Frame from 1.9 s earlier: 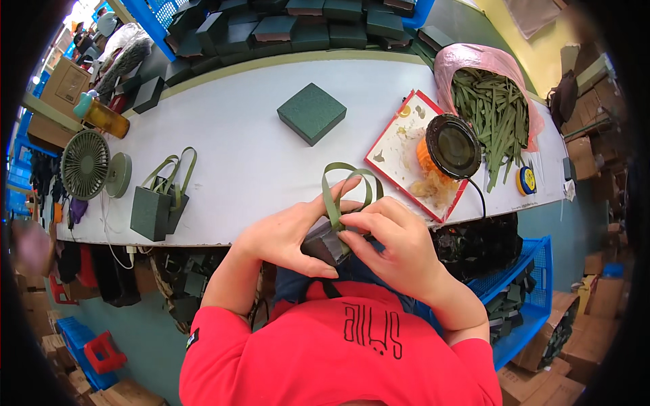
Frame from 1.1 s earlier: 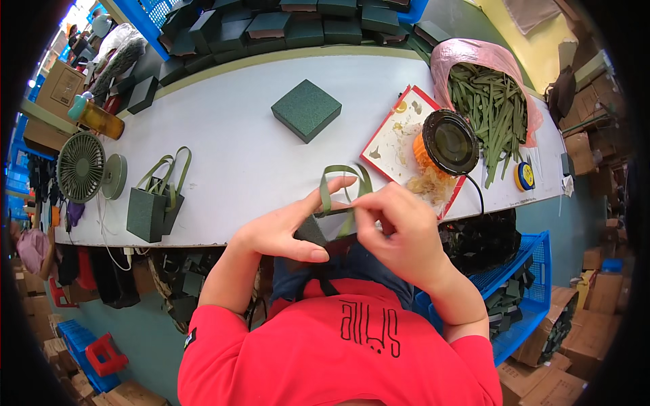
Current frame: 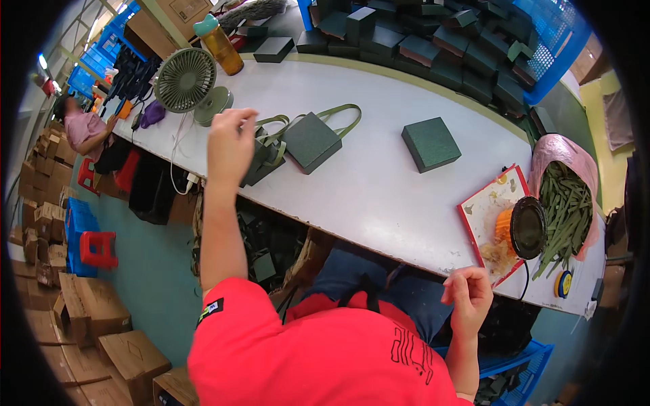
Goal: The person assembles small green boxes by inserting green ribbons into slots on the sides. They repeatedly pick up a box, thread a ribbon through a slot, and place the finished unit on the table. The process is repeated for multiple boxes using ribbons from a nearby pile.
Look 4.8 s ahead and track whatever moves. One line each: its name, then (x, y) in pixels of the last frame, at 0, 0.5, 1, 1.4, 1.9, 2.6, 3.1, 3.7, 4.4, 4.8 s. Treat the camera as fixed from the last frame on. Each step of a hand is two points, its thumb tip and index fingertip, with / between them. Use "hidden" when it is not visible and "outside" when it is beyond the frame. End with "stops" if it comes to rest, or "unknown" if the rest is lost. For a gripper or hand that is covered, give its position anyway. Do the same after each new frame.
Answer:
green box with ribbon handles: (312, 142) (312, 142) (319, 145) (243, 178) hidden hidden hidden hidden hidden hidden
green box with ribbon handles: (250, 164) (246, 164) (236, 148) (181, 205) hidden hidden hidden hidden hidden hidden
small green box: hidden hidden hidden hidden hidden hidden (482, 72) (476, 88) (385, 127) (368, 162)
small green box: hidden hidden hidden hidden hidden hidden (321, 36) (319, 42) (324, 39) (307, 121)
small green box: hidden hidden hidden hidden hidden hidden hidden hidden (463, 79) (470, 99)
small green box: hidden hidden hidden hidden hidden hidden (344, 19) (344, 19) (344, 19) (339, 31)
left hand: (259, 121)/(258, 113) (259, 137)/(260, 132) (326, 134)/(323, 109) (258, 188)/(244, 156) (378, 230)/(389, 223) (435, 281)/(447, 279) (366, 87)/(360, 72) (327, 44)/(297, 43) (308, 42)/(304, 40) (324, 44)/(317, 45)

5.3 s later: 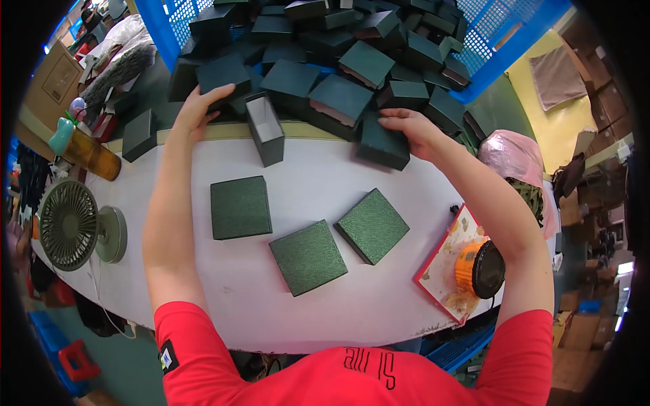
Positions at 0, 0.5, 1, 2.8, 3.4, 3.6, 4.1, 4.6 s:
small green box: (383, 142) (316, 203) stops
small green box: (223, 76) (230, 159) hidden (233, 177) stops
small green box: (340, 99) (340, 99) (353, 108) (327, 223) stops
small green box: hidden (410, 121) (410, 114) (353, 173) stops
green ribbon: hidden hidden hidden (432, 369) (450, 340) hidden hidden hidden
left hand: (231, 86)/(222, 83) (201, 174)/(209, 164) (333, 125)/(335, 80) (442, 354)/(440, 346) (444, 349)/(451, 342) (444, 353)/(455, 347) (443, 341)/(450, 341) (435, 345)/(446, 340)
right hand: (378, 122)/(376, 116) (348, 166)/(344, 154) (380, 122)/(378, 120) (436, 361)/(427, 355) (459, 345)/(455, 334) (454, 344)/(452, 336) (448, 341)/(446, 339) (516, 339)/(517, 336)

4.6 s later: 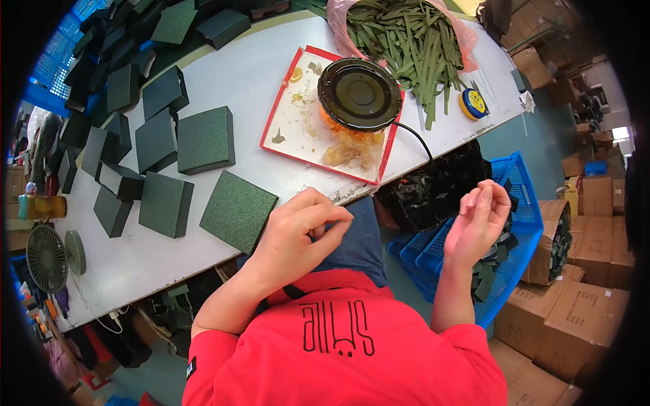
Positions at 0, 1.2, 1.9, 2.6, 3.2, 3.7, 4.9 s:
small green box: (238, 211) (241, 215) (262, 201) (262, 201) (263, 203) (277, 218) (284, 217)
green ribbon: hidden (363, 195) (393, 132) (388, 138) (366, 177) (304, 243) hidden
left hand: (336, 224)/(347, 212) (243, 254)/(253, 191) (267, 234)/(264, 169) (270, 233)/(262, 169) (277, 239)/(263, 162) (283, 251)/(285, 170) (279, 244)/(289, 176)
right hand: (488, 190)/(487, 185) (368, 201)/(362, 187) (400, 139)/(394, 145) (388, 131)/(391, 140) (373, 183)/(372, 185) (305, 245)/(314, 246) (295, 234)/(301, 242)

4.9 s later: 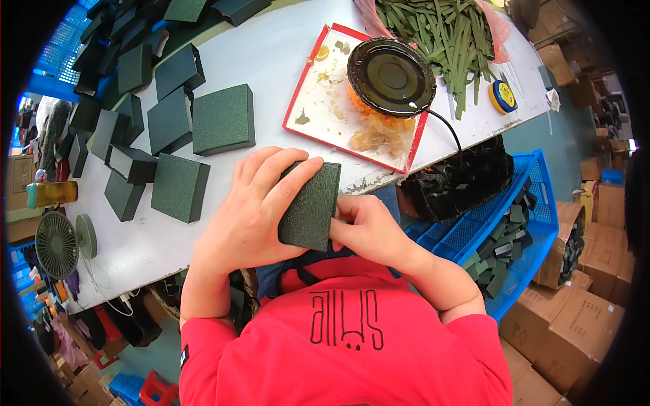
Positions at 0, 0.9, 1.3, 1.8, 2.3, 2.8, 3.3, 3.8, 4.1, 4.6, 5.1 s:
small green box: (308, 205) (295, 210) (272, 208) (293, 209) (295, 210) (297, 212) (305, 224) (306, 230) (300, 224) (303, 228) (310, 228)
green ribbon: hidden (359, 214) (358, 202) (381, 202) (380, 199) (378, 202) (356, 253) (361, 260) (343, 242) (352, 236) (343, 245)
left hand: (300, 232)/(315, 161) (296, 243)/(294, 165) (275, 245)/(267, 169) (293, 246)/(292, 169) unknown
right hand: (317, 222)/(322, 230) (398, 194)/(372, 177) (439, 168)/(425, 160) (427, 133)/(417, 131) (415, 120)/(405, 131) (421, 127)/(411, 136) (345, 202)/(348, 211) (338, 208)/(350, 219) (348, 198)/(342, 203) (355, 185)/(358, 169) (341, 205)/(349, 163)

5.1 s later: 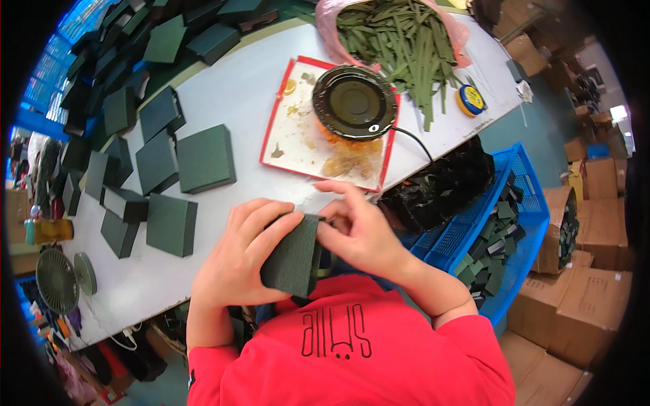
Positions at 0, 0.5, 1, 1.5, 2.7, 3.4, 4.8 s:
small green box: (292, 254) (242, 227) (236, 223) (206, 221) (227, 220) (234, 217) (246, 217)
green ribbon: (325, 266) (319, 219) (244, 171) (210, 190) (229, 241) (238, 234) (247, 233)
green ribbon: hidden hidden hidden hidden hidden (493, 64) (384, 138)
left hand: (288, 280)/(298, 217) (255, 261)/(248, 202) (213, 222)/(205, 206) (219, 241)/(208, 251) (243, 251)/(213, 249) (247, 244)/(221, 239) (259, 244)/(229, 238)
right hand: (319, 229)/(322, 190) (415, 158)/(407, 152) (434, 100)/(434, 99) (407, 62)/(427, 51) (378, 44)/(388, 44) (482, 69)/(473, 60) (383, 139)/(383, 150)

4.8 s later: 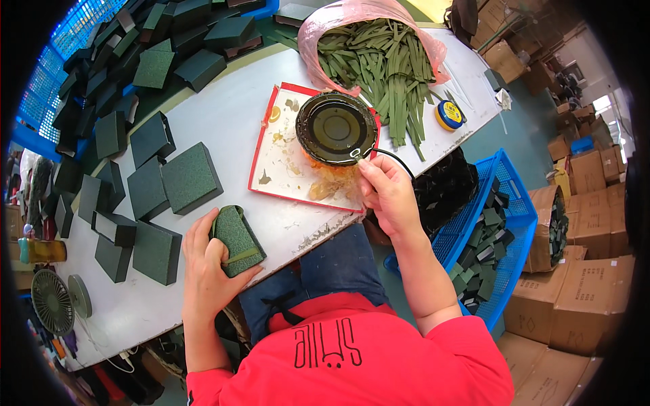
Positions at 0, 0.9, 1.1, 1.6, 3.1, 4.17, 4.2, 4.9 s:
small green box: (237, 242) (266, 260) (268, 263) (259, 256) (260, 258) (270, 270) (271, 271) (278, 279)
green ribbon: (239, 257) (263, 283) (266, 286) (259, 280) (255, 282) (265, 294) (265, 295) (272, 303)
green ribbon: (366, 160) (295, 281) (296, 278) (301, 272) (340, 240) (332, 292) (332, 295) (336, 300)
left hand: (251, 268)/(221, 262) (279, 293)/(232, 272) (278, 296)/(235, 274) (273, 286)/(231, 270) (274, 293)/(233, 277) (281, 300)/(236, 280) (281, 302)/(237, 281) (284, 308)/(246, 287)
right hand: (365, 162)/(365, 172) (295, 281)/(309, 285) (295, 284)/(313, 288) (319, 254)/(311, 242) (370, 168)/(361, 177) (315, 246)/(319, 253) (312, 248)/(317, 254) (303, 256)/(318, 266)

